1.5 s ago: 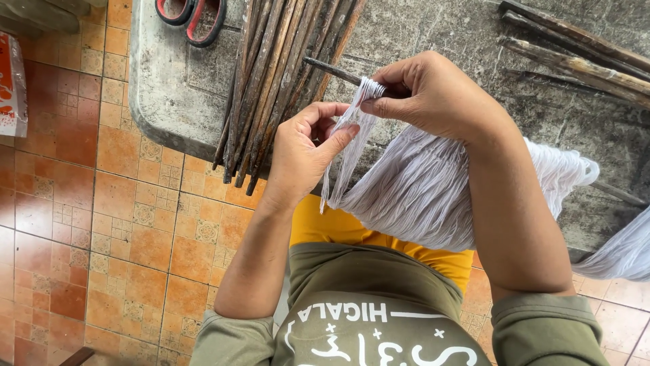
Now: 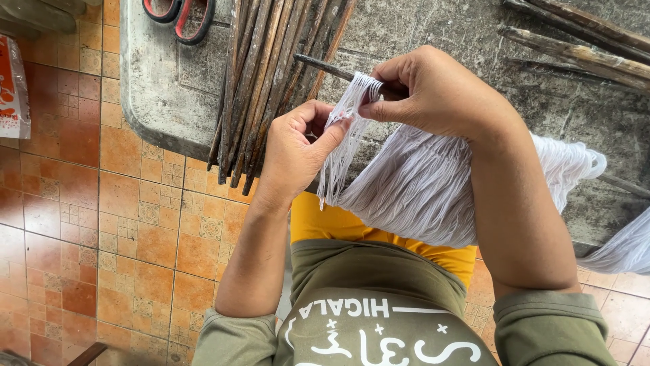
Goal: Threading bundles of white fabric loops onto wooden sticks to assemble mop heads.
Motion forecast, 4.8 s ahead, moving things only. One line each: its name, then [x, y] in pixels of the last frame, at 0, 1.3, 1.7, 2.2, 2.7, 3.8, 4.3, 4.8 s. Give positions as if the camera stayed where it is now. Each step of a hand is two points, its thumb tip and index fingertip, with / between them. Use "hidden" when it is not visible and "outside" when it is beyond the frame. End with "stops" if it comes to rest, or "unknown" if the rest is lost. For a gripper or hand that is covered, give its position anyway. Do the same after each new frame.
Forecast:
dark stick loaded with white fabric loops: [442, 175] [441, 177] [442, 177] [450, 169] [444, 162] stops
small bundle of white fabric loops: [341, 134] [343, 133] [343, 132] [345, 138] [342, 155] [347, 148] stops
thin brown wooden stick: [338, 36] [338, 36] [338, 36] [338, 36] [325, 13] [261, 227] [136, 197] [162, 174]
left hand: [348, 122]/[344, 124] [358, 126]/[346, 120] [355, 126]/[345, 111] [312, 98]/[325, 64] [332, 47]/[321, 49] [227, 234]/[236, 219] [200, 171]/[184, 160] [236, 150]/[229, 135]
right hand: [358, 113]/[376, 117] [361, 113]/[384, 117] [365, 114]/[366, 105] [394, 119]/[400, 96] [399, 139]/[393, 114] [402, 120]/[392, 105] [403, 116]/[387, 105] [402, 118]/[375, 95]

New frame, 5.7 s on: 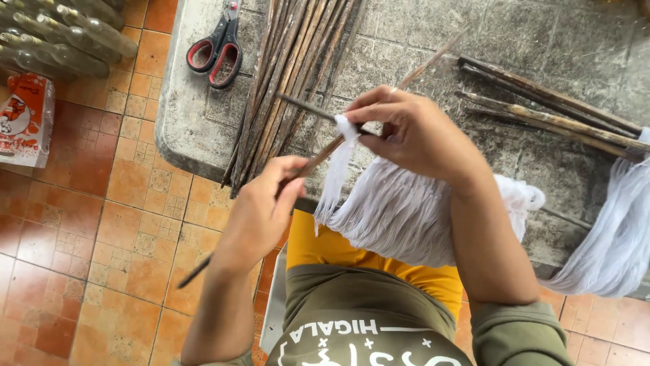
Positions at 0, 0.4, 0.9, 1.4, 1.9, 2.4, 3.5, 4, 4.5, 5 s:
dark stick loaded with white fabric loops: [416, 203] [411, 196] [423, 209] [423, 209] [423, 209] [421, 205] [442, 210] [415, 222] [340, 237] [363, 225]
small bundle of white fabric loops: [337, 168] [269, 186] [567, 186] outside outside outside outside outside outside [642, 240]
thin brown wooden stick: [325, 153] [237, 76] [518, 132] outside outside [648, 155] stops
left hand: [298, 182]/[306, 165] [238, 111]/[241, 77] unknown
right hand: [358, 142]/[342, 123] [359, 153]/[335, 117] [510, 353]/[481, 361] outside [611, 333]/[606, 321] [524, 223]/[529, 203] [546, 232]/[589, 208] [525, 241]/[565, 221] [647, 240]/outside [570, 264]/[584, 272]

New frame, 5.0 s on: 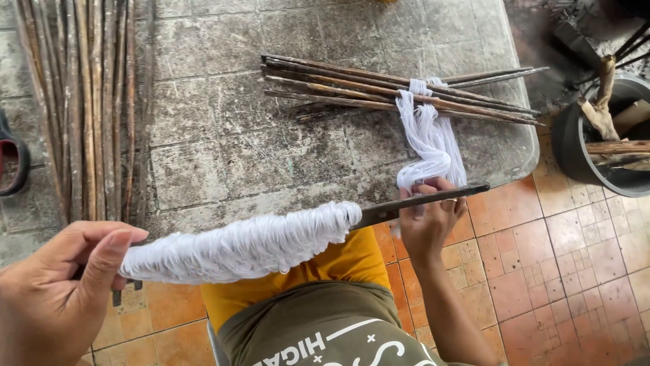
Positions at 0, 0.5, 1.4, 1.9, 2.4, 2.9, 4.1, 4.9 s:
dark stick loaded with white fabric loops: [244, 247] [251, 242] [253, 250] [275, 256] [263, 183] [239, 195] [250, 177] [255, 175]
small bundle of white fabric loops: [418, 153] [398, 140] stops
bunch of wooden sticks threaded with white loops: [401, 95] [401, 95] [398, 67] [402, 66] [395, 70] stops
left hand: [119, 238]/[136, 235] [124, 219]/[140, 216] [129, 237]/[140, 234] [150, 270]/[154, 258] [174, 154]/[172, 133] [129, 143]/[53, 114] [183, 146]/[180, 141] [180, 144]/[181, 139]
right hand: [408, 192]/[417, 193] [458, 181]/[468, 156] [395, 60]/[470, 37] [262, 85]/[263, 56] [400, 149]/[370, 133] [156, 131]/[170, 122] [190, 138]/[180, 121] [201, 133]/[181, 116]

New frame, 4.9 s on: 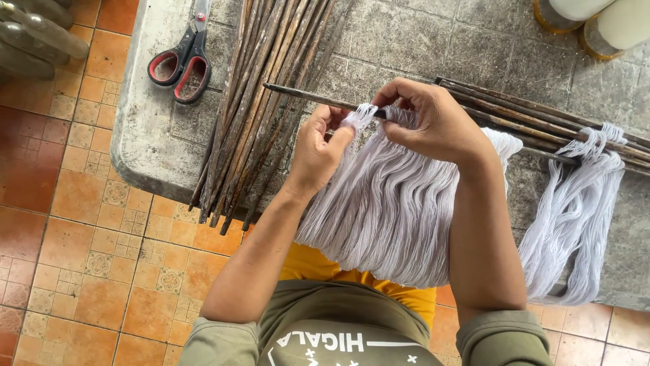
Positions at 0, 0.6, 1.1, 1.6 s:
left hand: [352, 130]/[354, 126] [383, 144]/[376, 135] [364, 136]/[362, 134] [377, 140]/[376, 128]

